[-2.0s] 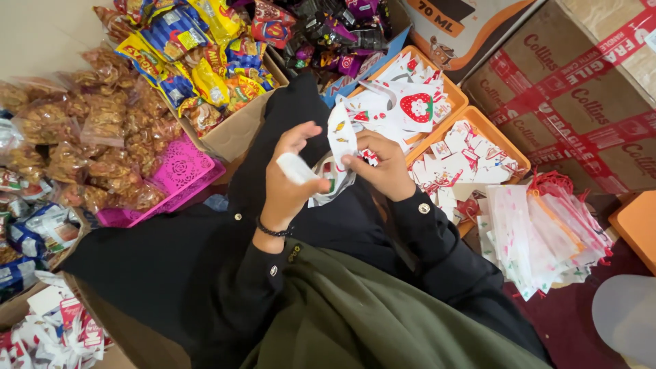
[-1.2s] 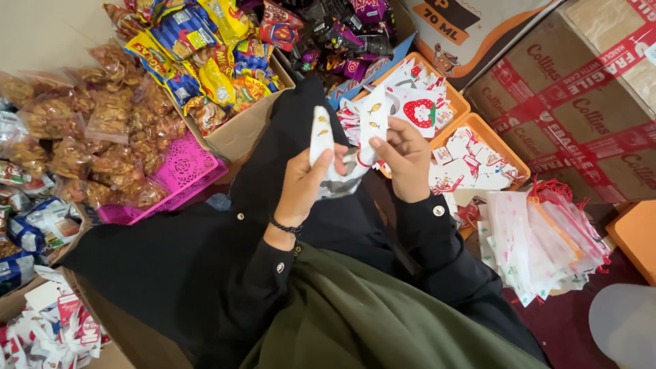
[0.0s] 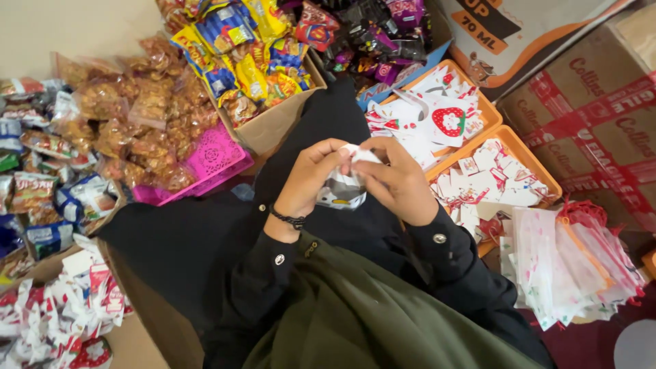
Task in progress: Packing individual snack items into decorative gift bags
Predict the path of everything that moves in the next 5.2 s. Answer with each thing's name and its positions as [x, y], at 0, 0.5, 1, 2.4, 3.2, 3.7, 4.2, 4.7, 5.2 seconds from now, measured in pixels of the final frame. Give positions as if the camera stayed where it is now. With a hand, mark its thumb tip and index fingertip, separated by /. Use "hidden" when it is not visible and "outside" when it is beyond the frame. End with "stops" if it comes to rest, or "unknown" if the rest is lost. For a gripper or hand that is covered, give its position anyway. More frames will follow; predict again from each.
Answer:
penguin-print gift bag: [343, 184] [343, 179] [316, 155] [118, 356] [118, 343] stops
left hand: [349, 148]/[355, 150] [342, 153]/[347, 151] [274, 142]/[284, 141] [115, 360]/[117, 367] [128, 344]/outside [145, 295]/[131, 295] [232, 212]/[223, 206] [226, 214]/[219, 207] [225, 218]/[218, 212]
right hand: [359, 172]/[355, 165] [360, 158]/[355, 155] [398, 141]/[388, 152] [347, 162]/[357, 148] [358, 158]/[362, 143] [344, 162]/[357, 148] [373, 166]/[381, 146] [469, 182]/[477, 177] [441, 142]/[446, 127]

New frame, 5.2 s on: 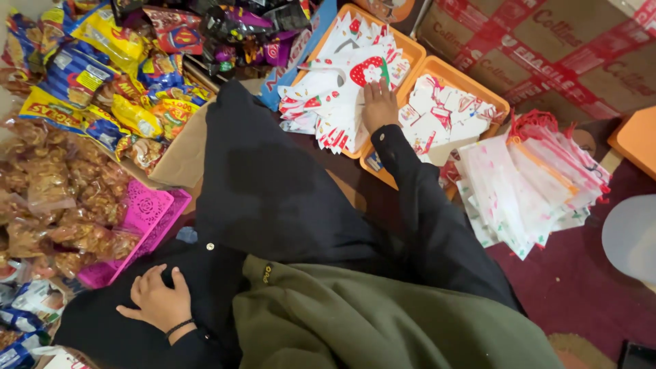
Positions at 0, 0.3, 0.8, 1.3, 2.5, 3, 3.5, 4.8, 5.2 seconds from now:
strawberry-print gift bag: [364, 74] [361, 79] [308, 128] [216, 223] [196, 256] [161, 235] [42, 303] [3, 310] [32, 299]
clear packet of brown crackers: hidden hidden hidden hidden hidden hidden hidden [51, 248] [83, 262]
left hand: [173, 271]/[165, 268] [174, 272]/[166, 271] [228, 234]/[224, 218] [210, 213]/[203, 202] [207, 243]/[171, 238] [162, 250]/[128, 228] [87, 310]/[19, 296] [57, 301]/outside [73, 296]/outside
right hand: [368, 102]/[367, 83] [366, 99]/[366, 100] [343, 125]/[339, 119] [250, 240]/[252, 239] [214, 217]/[198, 215] [173, 212]/[148, 194] [127, 202]/[115, 198] [46, 230]/[39, 217] [85, 271]/[51, 265]

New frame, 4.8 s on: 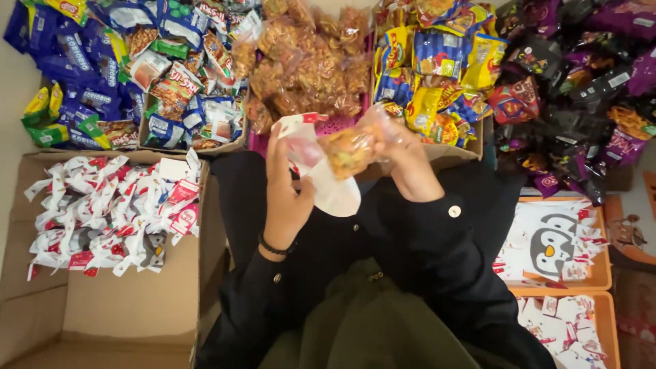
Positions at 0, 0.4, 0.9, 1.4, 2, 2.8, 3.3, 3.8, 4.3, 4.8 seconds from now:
strawberry-print gift bag: [316, 166] [335, 179] [346, 186] [363, 183] [364, 168] [342, 159] [358, 166] [378, 185] [381, 179] [380, 189]
clear packet of brown crackers: [352, 150] [352, 179] [343, 177] [355, 188] [346, 176] [334, 161] [351, 166] hidden hidden hidden
orange and white snack packet: hidden hidden hidden hidden hidden [222, 114] [301, 138] [362, 183] [363, 188] [366, 187]
left hand: [308, 179]/[287, 132] [330, 194]/[336, 139] [330, 198]/[351, 146] [338, 187]/[360, 179] [348, 190]/[343, 172] [227, 127]/[211, 116] [287, 128]/[283, 103] [360, 197]/[363, 162] [366, 189]/[370, 159] [376, 199]/[357, 169]
right hand: [372, 143]/[371, 127] [341, 182]/[340, 160] [356, 193]/[361, 179] [388, 154]/[385, 163] [375, 152]/[368, 155] [366, 134]/[359, 138] [391, 139]/[385, 140] [407, 160]/[399, 155] [395, 177]/[384, 174] [393, 184]/[382, 189]

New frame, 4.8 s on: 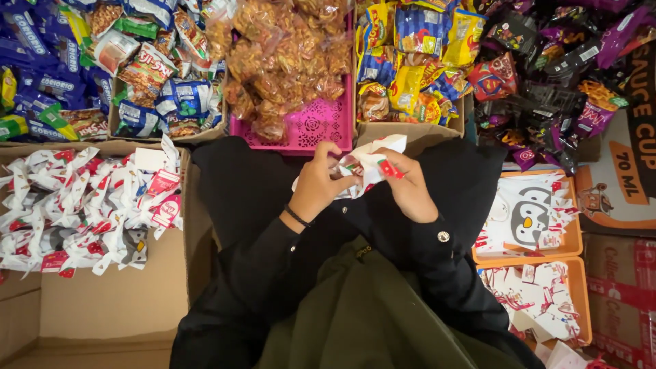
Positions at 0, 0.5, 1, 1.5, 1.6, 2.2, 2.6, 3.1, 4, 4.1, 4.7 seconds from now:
strawberry-print gift bag: [364, 169] [349, 169] [317, 152] [307, 138] [307, 137] [323, 146] [367, 178] [399, 223] [468, 242] [470, 240] [445, 233]
orange and white snack packet: [350, 169] [345, 172] [317, 152] [307, 138] [307, 136] [325, 145] [358, 179] [392, 196] [458, 228] [465, 232] [449, 229]
blue cookie packet: hidden hidden hidden [77, 93] [77, 95] [125, 121] [334, 196] [384, 233] [464, 244] hidden hidden
left hand: [360, 180]/[339, 151] [341, 168]/[327, 156] [119, 125]/[113, 118] [102, 108]/[78, 89] [103, 104]/[86, 93] [116, 121]/[108, 114] [313, 207]/[326, 203] [391, 242]/[394, 242] [461, 253]/[464, 249] [460, 252]/[467, 245] [427, 236]/[426, 224]
right hand: [376, 163]/[366, 169] [374, 151]/[373, 149] [351, 130]/[339, 132] [339, 121]/[331, 122] [338, 119]/[330, 121] [360, 127]/[353, 126] [398, 156]/[392, 155] [419, 206]/[411, 201] [501, 241]/[493, 243] [499, 241]/[491, 243] [486, 275]/[531, 230]

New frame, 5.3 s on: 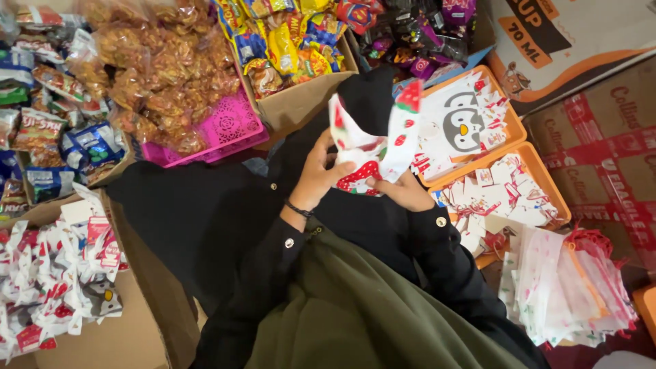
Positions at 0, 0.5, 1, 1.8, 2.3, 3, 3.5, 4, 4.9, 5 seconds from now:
strawberry-print gift bag: [365, 164] [366, 181] [370, 176] [374, 178] [379, 182] [379, 182] [378, 185] [378, 184] [381, 171] [369, 166]
red gift tag: hidden hidden hidden [488, 182] [435, 176] [406, 134] [396, 164] [424, 159] [393, 181] [402, 174]
left hand: [359, 164]/[346, 130] [353, 148]/[361, 154] [346, 143]/[360, 141] [351, 144]/[366, 146] [369, 153]/[378, 147] [397, 146]/[391, 135] [384, 144]/[384, 135] [389, 143]/[394, 135] [388, 170]/[380, 135] [368, 175]/[346, 117]
right hand: [366, 185]/[368, 155] [398, 156]/[392, 150] [466, 149]/[465, 147] [500, 176]/[501, 176] [438, 156]/[434, 153] [395, 140]/[404, 117] [411, 144]/[412, 145] [397, 149]/[402, 144] [397, 140]/[403, 139] [405, 137]/[410, 136]

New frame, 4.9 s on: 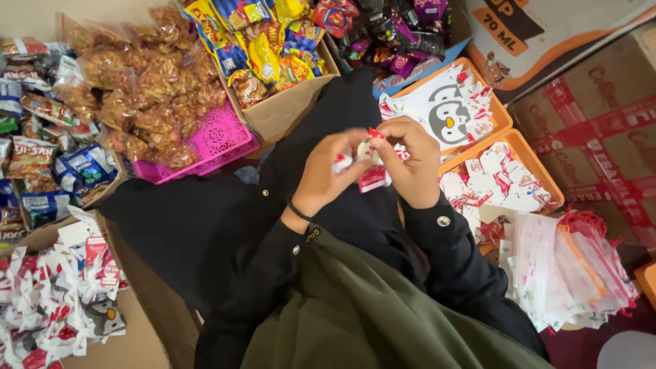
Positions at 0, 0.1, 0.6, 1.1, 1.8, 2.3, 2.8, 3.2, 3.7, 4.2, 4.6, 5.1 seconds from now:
strawberry-print gift bag: [361, 169] [348, 165] [346, 173] [349, 179] [329, 193] [327, 172] [319, 159] [285, 171] [81, 330] [116, 305] [100, 314] hidden
red gift tag: [373, 178] [380, 171] [369, 189] [359, 208] [362, 219] [349, 182] [333, 170] [300, 169] [99, 323] hidden hidden hidden
left hand: [369, 168]/[359, 134] [349, 174]/[323, 119] [332, 153]/[345, 155] [344, 173]/[350, 169] [330, 160]/[336, 159] [309, 137]/[319, 139] [263, 135]/[275, 130] [282, 175]/[263, 149] [64, 345]/[62, 348] [131, 301]/[108, 315] [111, 326]/[80, 354] [165, 206]/[156, 195]
right hand: [371, 137]/[378, 136] [378, 134]/[383, 133] [391, 142]/[389, 141] [355, 177]/[354, 129] [349, 174]/[343, 168] [359, 159]/[349, 153] [369, 151]/[363, 153] [360, 139]/[360, 119] [340, 128]/[359, 106] [345, 121]/[362, 102] [343, 128]/[359, 107] [391, 141]/[403, 117]

